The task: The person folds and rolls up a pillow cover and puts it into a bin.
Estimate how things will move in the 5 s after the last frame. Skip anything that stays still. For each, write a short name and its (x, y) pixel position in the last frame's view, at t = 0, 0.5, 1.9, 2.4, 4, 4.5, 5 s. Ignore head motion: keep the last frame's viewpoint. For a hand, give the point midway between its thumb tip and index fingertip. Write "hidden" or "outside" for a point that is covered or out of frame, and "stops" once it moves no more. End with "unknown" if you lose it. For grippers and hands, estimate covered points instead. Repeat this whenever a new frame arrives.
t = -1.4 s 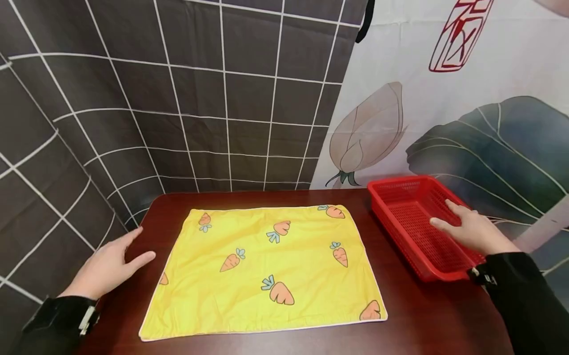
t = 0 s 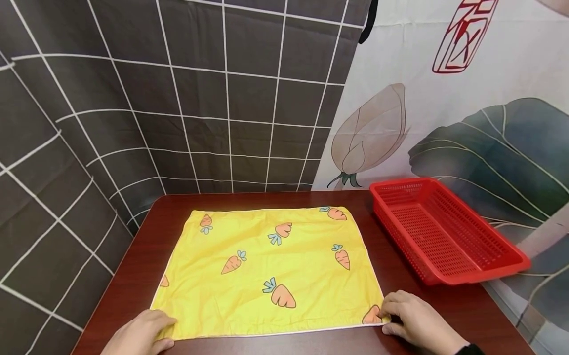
yellow carrot-print pillow cover: (267, 270) (266, 270) (265, 267) (266, 265) (268, 280) (265, 287) (268, 298)
left hand: (175, 340) (159, 347) (157, 317) (162, 320) (151, 345) unknown
right hand: (385, 327) (386, 322) (383, 305) (384, 299) (393, 329) (395, 337) (416, 328)

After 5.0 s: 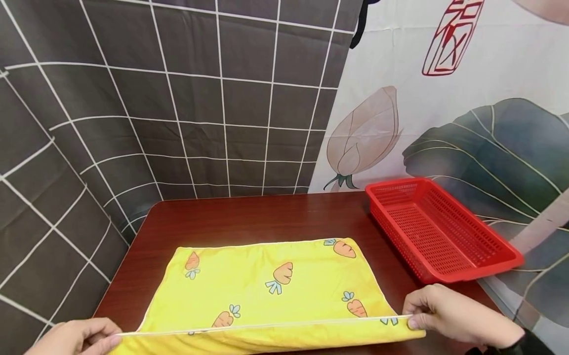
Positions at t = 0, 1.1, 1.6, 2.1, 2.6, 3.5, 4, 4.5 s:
yellow carrot-print pillow cover: (267, 300) (271, 271) (272, 273) (273, 273) (273, 273) (273, 274) (272, 274) (268, 271)
left hand: (120, 343) (179, 243) (188, 252) (190, 249) (201, 257) (180, 309) (175, 304) (177, 282)
right hand: (414, 326) (372, 229) (366, 232) (364, 237) (358, 253) (363, 293) stops

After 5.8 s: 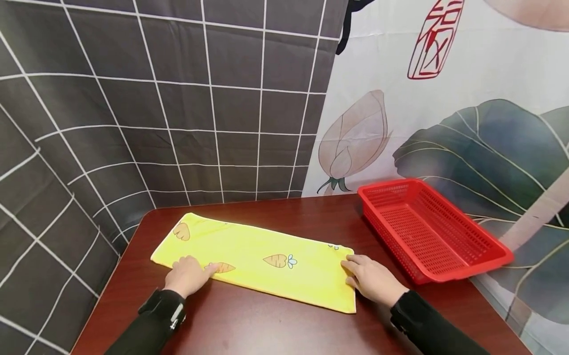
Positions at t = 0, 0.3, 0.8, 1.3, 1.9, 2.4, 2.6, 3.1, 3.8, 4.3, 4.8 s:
yellow carrot-print pillow cover: (258, 259) (258, 259) (254, 261) (247, 266) (243, 270) stops
left hand: (208, 267) (206, 269) (199, 261) (192, 255) (188, 252) (234, 275) (279, 321) unknown
right hand: (350, 277) (350, 275) (345, 283) (335, 304) (331, 331) (334, 319) (335, 313) (334, 312) (319, 317) (329, 304) (328, 296)

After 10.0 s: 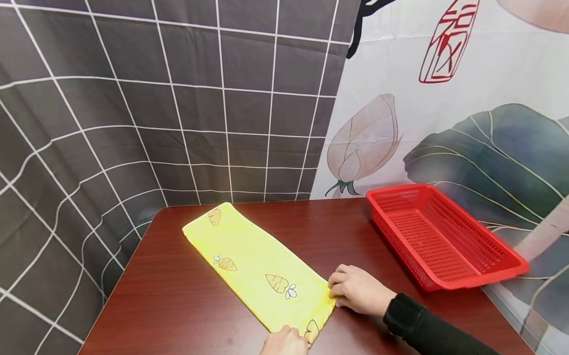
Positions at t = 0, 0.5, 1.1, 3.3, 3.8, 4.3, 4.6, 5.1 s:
right hand: (336, 304) (333, 300) (325, 293) (328, 299) (333, 300) (331, 295) stops

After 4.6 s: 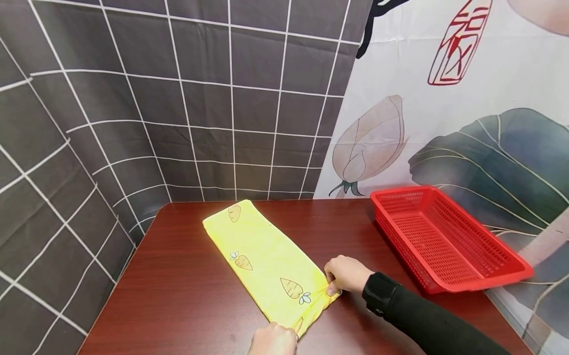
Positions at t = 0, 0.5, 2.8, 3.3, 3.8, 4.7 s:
left hand: (293, 352) (289, 347) (287, 331) (283, 333) (283, 334) (282, 324)

